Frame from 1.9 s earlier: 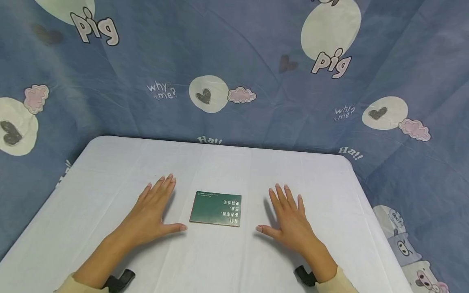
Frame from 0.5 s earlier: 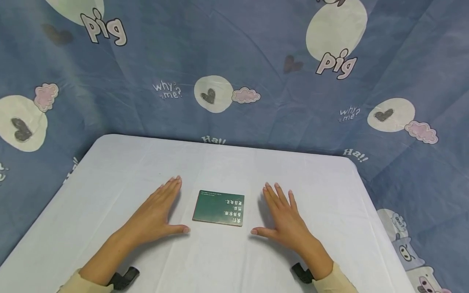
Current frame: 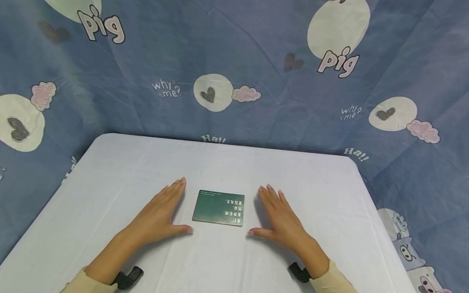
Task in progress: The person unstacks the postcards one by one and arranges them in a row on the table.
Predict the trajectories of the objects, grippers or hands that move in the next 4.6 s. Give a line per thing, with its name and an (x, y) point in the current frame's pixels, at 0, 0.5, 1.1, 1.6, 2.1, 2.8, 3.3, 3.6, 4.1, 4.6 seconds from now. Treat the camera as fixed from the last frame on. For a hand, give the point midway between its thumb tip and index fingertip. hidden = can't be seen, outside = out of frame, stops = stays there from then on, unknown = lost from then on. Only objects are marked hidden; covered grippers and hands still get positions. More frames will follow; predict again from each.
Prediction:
left hand: (183, 205) (185, 204) (188, 204) (189, 204) (191, 202) (195, 203) (195, 204) (195, 203) (195, 202) (196, 199)
right hand: (247, 210) (244, 210) (240, 211) (236, 212) unknown

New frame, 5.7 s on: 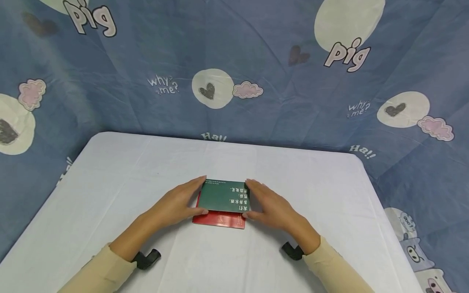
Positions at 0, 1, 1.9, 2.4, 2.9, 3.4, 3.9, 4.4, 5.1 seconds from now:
green postcard with white text: (225, 196) (226, 187) (225, 181) (224, 178) (225, 173) (228, 168) (229, 163) (230, 160) (232, 156)

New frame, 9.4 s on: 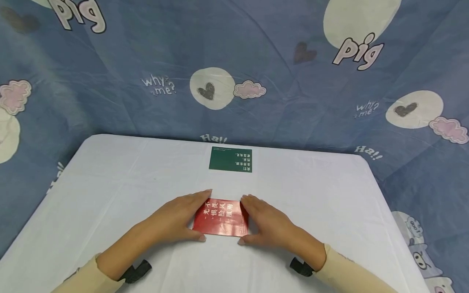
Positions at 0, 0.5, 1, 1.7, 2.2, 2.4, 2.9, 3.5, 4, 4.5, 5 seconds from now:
red postcard with two columns of large white characters: (221, 216) (221, 216) (221, 217) (222, 217) (222, 217) (222, 217) (222, 217) (222, 216) (223, 215) (226, 210) (231, 206)
left hand: (202, 214) (197, 216) (195, 215) (196, 215) (195, 215) (195, 215) (196, 215) (196, 214) (197, 212) (201, 209) (207, 205)

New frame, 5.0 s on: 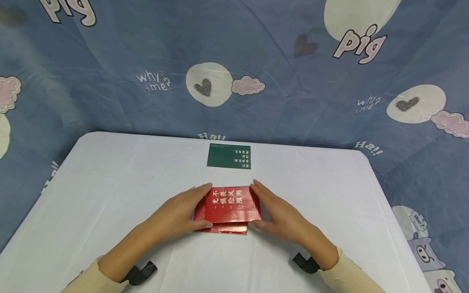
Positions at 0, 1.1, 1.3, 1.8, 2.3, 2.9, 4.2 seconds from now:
red postcard with two columns of large white characters: (229, 204) (249, 195) (253, 193) (257, 186) (262, 183) (268, 176) (275, 164)
left hand: (205, 204) (224, 195) (227, 193) (231, 185) (236, 181) (241, 174) (249, 163)
right hand: (245, 203) (260, 194) (262, 192) (267, 186) (271, 183) (276, 175) (282, 164)

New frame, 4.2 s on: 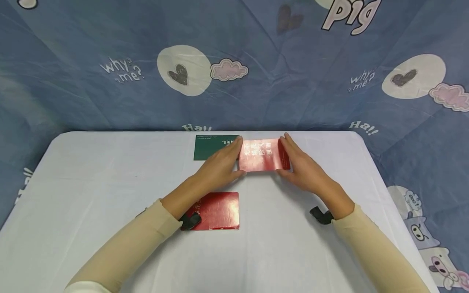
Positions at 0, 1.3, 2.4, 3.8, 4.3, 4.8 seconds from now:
left hand: (237, 156) (241, 147) (242, 146) (242, 149) (236, 142) (227, 148)
right hand: (272, 154) (272, 148) (270, 145) (269, 146) (262, 148) (248, 160)

